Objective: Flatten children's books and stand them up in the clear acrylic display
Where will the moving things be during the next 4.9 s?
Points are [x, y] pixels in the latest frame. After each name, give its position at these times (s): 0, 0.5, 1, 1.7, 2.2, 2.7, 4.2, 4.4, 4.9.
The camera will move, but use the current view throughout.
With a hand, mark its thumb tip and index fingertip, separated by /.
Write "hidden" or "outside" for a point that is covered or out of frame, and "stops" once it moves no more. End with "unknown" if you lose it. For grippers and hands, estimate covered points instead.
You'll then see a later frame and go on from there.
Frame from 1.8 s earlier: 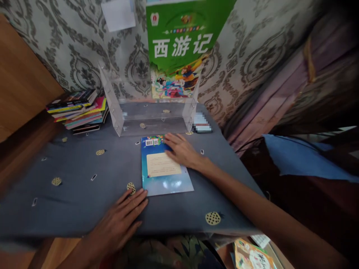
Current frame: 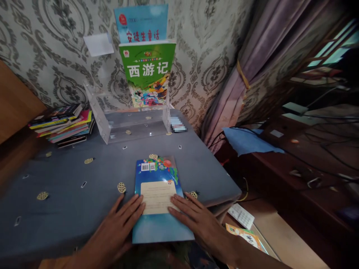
blue children's book with carp cover: [159, 197] [153, 152] [151, 135] [151, 137] [150, 138] [149, 136] [149, 66] [148, 68] [148, 79]
left hand: [135, 232]/[147, 205] [123, 156]/[134, 157] [134, 130]/[144, 135] unknown
right hand: [183, 225]/[167, 208] [170, 152]/[165, 153] [165, 125]/[157, 133] [166, 126]/[155, 129] [164, 127]/[152, 132] [160, 135]/[155, 133] [163, 73]/[163, 74] [162, 74]/[163, 77] [165, 79]/[165, 77]

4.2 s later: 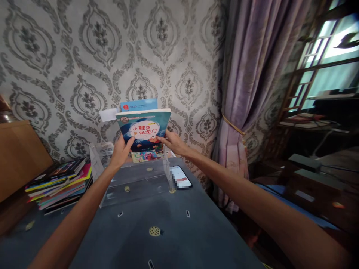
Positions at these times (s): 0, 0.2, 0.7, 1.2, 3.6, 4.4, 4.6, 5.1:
blue children's book with carp cover: [145, 133] [144, 134] [145, 140] stops
left hand: [133, 137]/[132, 135] [133, 138]/[132, 136] [132, 143]/[127, 143] [131, 144]/[128, 145] outside unknown
right hand: [157, 138]/[158, 137] [156, 138]/[158, 139] [160, 139]/[160, 137] [163, 141]/[162, 138] [146, 189]/[139, 188] unknown

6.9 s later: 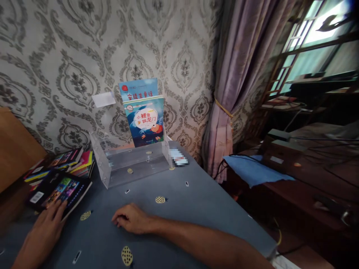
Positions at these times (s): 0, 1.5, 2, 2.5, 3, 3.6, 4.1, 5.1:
dark glossy magazine: [61, 193] [148, 231] [147, 219] [146, 222] [148, 221] [147, 222] [147, 218] [145, 217]
left hand: [63, 217]/[66, 199] outside/[147, 238] [137, 201]/[136, 190] [137, 202]/[136, 191] [137, 203]/[137, 192] [137, 202]/[136, 192] [136, 202]/[136, 192] [121, 198]/[126, 190]
right hand: [119, 221]/[109, 225] [143, 211]/[139, 199] [143, 210]/[139, 198] [141, 202]/[140, 188] [144, 198]/[146, 185] [147, 194]/[146, 186] [154, 184]/[146, 180] [155, 183]/[147, 180]

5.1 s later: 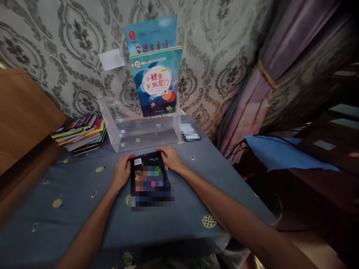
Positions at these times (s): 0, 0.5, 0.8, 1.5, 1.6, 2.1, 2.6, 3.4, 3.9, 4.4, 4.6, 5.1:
left hand: [129, 161]/[134, 155] [135, 163]/[140, 159] [136, 162]/[140, 159] [150, 159]/[157, 155] [152, 158]/[159, 154] [154, 157]/[161, 153] [153, 158]/[162, 154] [155, 161]/[164, 160] [155, 160]/[163, 158] [156, 165]/[163, 162] [156, 167]/[164, 164] [153, 170]/[164, 169]
right hand: [162, 153]/[154, 149] [163, 154]/[154, 152] [163, 155]/[155, 152] [158, 160]/[155, 154] [159, 159]/[155, 154] [162, 158]/[156, 154] [161, 163]/[156, 157] [162, 180]/[158, 168] [166, 201]/[160, 176] [165, 194]/[159, 174] [164, 194]/[159, 174] [165, 193]/[161, 177]

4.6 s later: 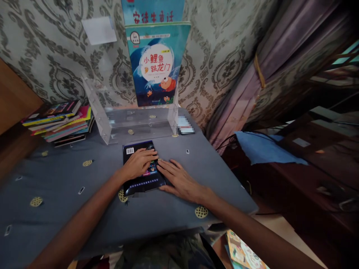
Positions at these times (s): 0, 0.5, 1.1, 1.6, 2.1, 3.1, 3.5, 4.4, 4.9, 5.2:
left hand: [150, 161]/[158, 158] [148, 164]/[159, 163] [148, 167]/[160, 167] [147, 172]/[161, 172] [149, 181]/[163, 178] [141, 206]/[152, 190] [130, 210]/[138, 194] [124, 215]/[132, 202] [122, 214]/[133, 199] [121, 214]/[133, 199]
right hand: [159, 188]/[154, 168] [160, 187]/[156, 172] [162, 187]/[156, 177] [166, 188]/[157, 181] [169, 195]/[158, 185] [168, 199]/[156, 189] [166, 199]/[156, 191] [130, 220]/[118, 199] [126, 195]/[118, 184] [126, 175]/[119, 168]

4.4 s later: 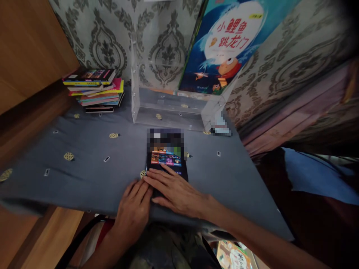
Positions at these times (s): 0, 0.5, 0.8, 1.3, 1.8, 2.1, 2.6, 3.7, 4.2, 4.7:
dark glossy magazine: [166, 158] [166, 155] [167, 154] [167, 154] [169, 159] [171, 172] [174, 201] [192, 149] [181, 154] [173, 158]
left hand: [146, 194]/[153, 185] [144, 193]/[155, 183] [143, 193]/[155, 183] [143, 192]/[157, 182] [154, 187]/[158, 172] [157, 200]/[161, 178] [139, 211]/[160, 197] [168, 117]/[179, 117] [171, 126]/[172, 129] [160, 138]/[159, 133]
right hand: [152, 201]/[142, 179] [149, 177]/[142, 164] [150, 157]/[144, 149] [159, 137]/[155, 131] [174, 146]/[171, 136] [179, 163]/[178, 147] [191, 230]/[188, 185] [216, 152]/[191, 152] [204, 149]/[188, 147] [192, 151]/[191, 142]

